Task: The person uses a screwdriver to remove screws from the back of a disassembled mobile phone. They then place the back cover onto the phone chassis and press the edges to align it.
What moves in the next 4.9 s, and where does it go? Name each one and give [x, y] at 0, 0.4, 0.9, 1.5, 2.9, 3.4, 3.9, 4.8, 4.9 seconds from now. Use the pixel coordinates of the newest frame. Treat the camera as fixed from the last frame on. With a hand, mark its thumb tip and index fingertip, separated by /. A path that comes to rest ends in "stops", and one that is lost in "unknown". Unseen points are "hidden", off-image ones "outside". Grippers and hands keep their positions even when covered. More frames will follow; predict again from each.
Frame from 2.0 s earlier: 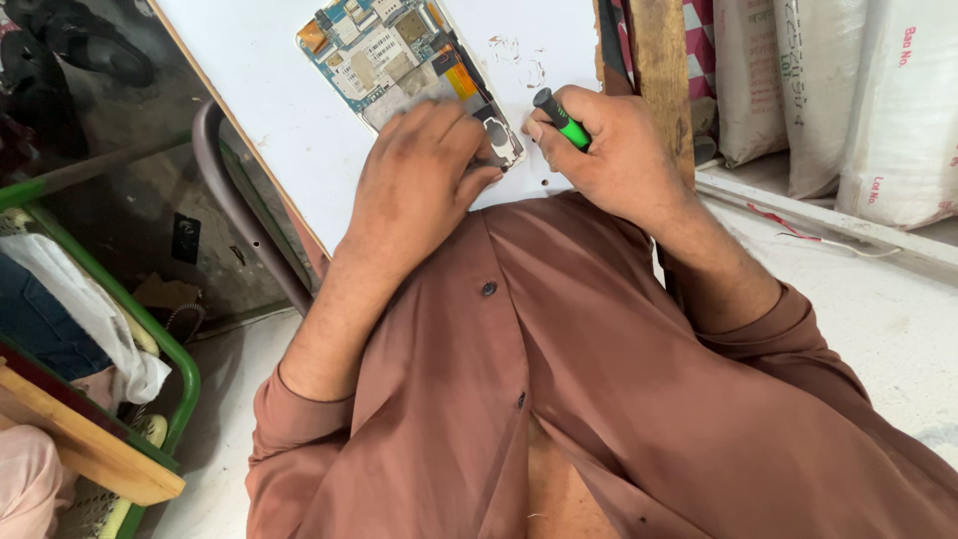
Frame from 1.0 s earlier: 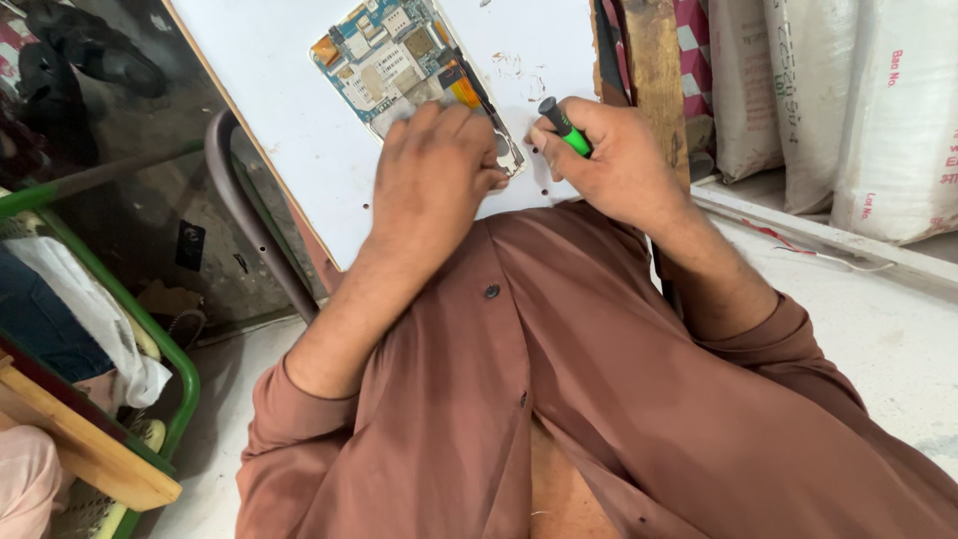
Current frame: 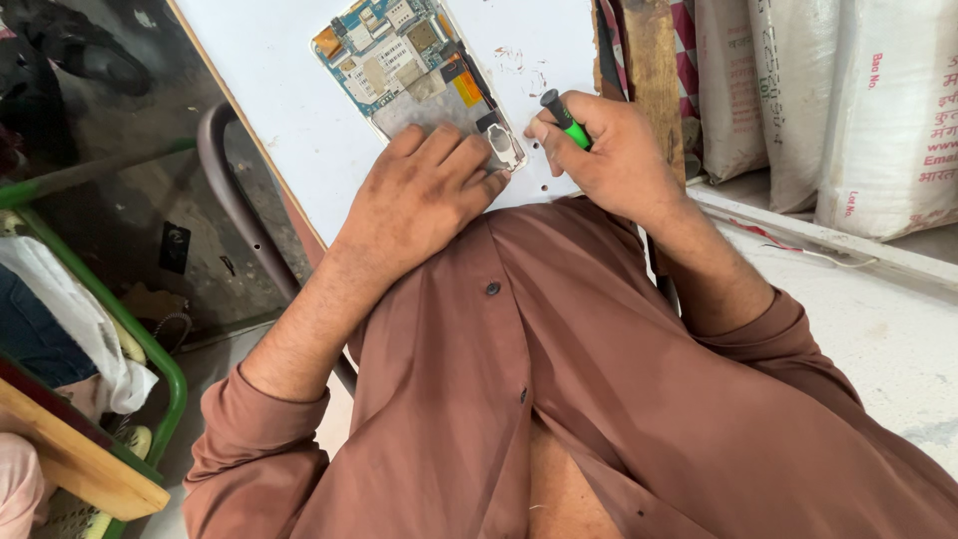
green and black screwdriver: [570, 126] [619, 116] [648, 40] [586, 6] [513, 65] [528, 57] [529, 58] [518, 51] [520, 55]
left hand: [477, 183]/[496, 171] [458, 179]/[467, 171] [195, 154]/[194, 137] [294, 110]/[206, 80] [382, 150]/[289, 79] [378, 132]/[299, 64] [375, 135]/[303, 67] [157, 383]/[133, 303] [160, 382]/[153, 291]
right hand: [536, 129]/[539, 139] [643, 57]/[576, 91] [692, 52]/[654, 30] [582, 23]/outside [484, 92]/[466, 69] [510, 84]/[490, 61] [504, 82]/[493, 68] [487, 76]/[464, 60] [488, 80]/[468, 62]

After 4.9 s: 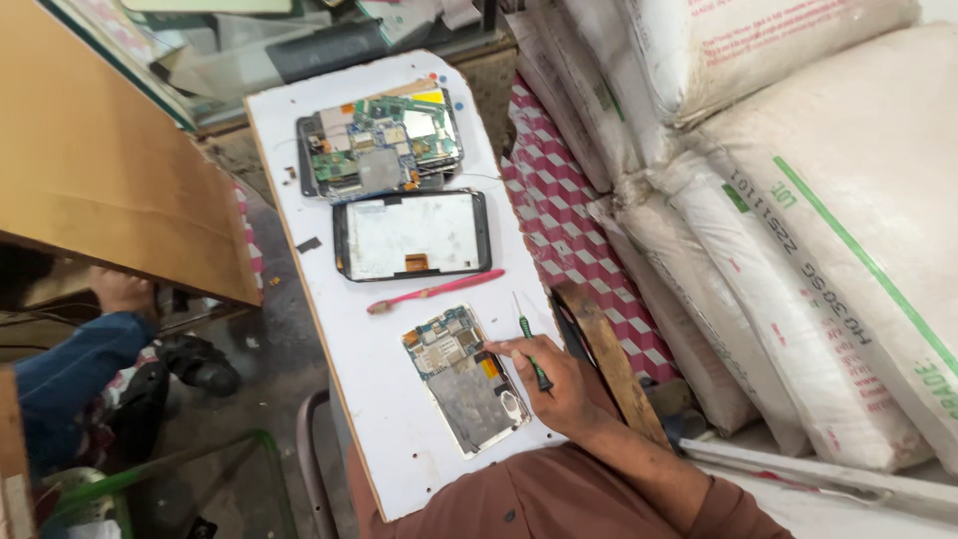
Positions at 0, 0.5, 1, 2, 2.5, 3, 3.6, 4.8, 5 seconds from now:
left hand: [405, 497]/[414, 454] [413, 516]/[430, 478] [406, 494]/[431, 463] [368, 521]/[410, 497] [384, 406]/[400, 407] [397, 366]/[388, 351] [388, 371]/[380, 349] [410, 369]/[400, 349] [411, 370]/[402, 355]

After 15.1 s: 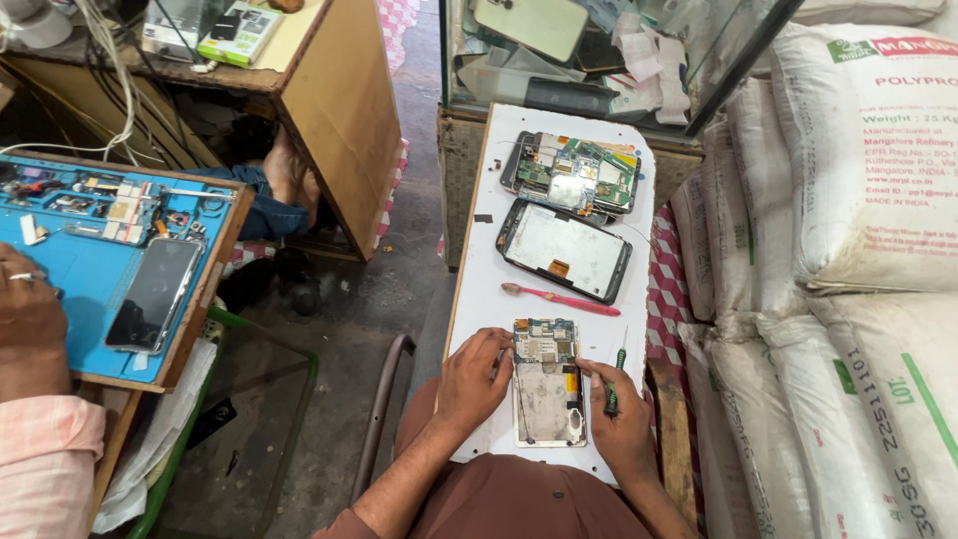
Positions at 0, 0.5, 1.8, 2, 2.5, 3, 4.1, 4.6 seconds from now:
green and black screwdriver: [618, 371] [626, 373] [625, 231] [626, 228] [627, 228] [618, 235] [682, 248] [698, 269]
black-framed screen panel with white back: [563, 250] [563, 250] [563, 241] [563, 238] [564, 238] [555, 238] [634, 228] [631, 272]
left hand: [509, 352]/[509, 348] [510, 352]/[510, 344] [510, 355]/[509, 347] [509, 354]/[509, 347] [510, 353]/[511, 345] [506, 253]/[490, 233] [527, 248]/[529, 245] [480, 249]/[481, 249]
right hand: [592, 380]/[585, 366] [598, 379]/[596, 362] [577, 293]/[608, 222] [582, 287]/[605, 225] [579, 286]/[605, 222] [569, 294]/[603, 223] [633, 299]/[662, 225] [631, 336]/[669, 266]

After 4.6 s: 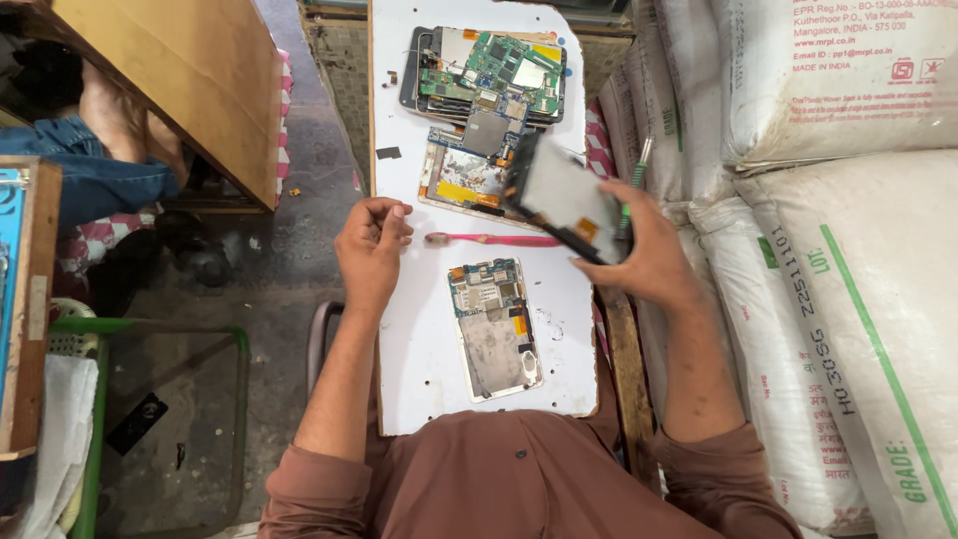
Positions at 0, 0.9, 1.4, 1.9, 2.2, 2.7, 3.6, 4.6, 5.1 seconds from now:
green and black screwdriver: [636, 183] [571, 186] [569, 183] [561, 168] [560, 162] [584, 178] [584, 190] hidden hidden
black-framed screen panel with white back: [569, 199] [514, 223] [513, 221] [504, 209] [504, 201] [501, 204] [505, 187] [512, 190] [512, 190]
blue circuit board with metal shield: [488, 127] [493, 134] [498, 138] [499, 146] [499, 185] [499, 192] [505, 169] stops
left hand: [401, 206]/[403, 206] [442, 164]/[434, 138] [443, 161]/[437, 154] [439, 173]/[435, 177] [445, 197]/[444, 202] [457, 213]/[437, 208] [457, 225]/[443, 176] [398, 230]/[395, 218] [374, 259]/[376, 255]
right hand: [579, 269]/[607, 185] [549, 277]/[546, 195] [545, 278]/[545, 195] [533, 259]/[540, 181] [521, 259]/[536, 180] [516, 262]/[551, 187] [529, 235]/[555, 201] unknown

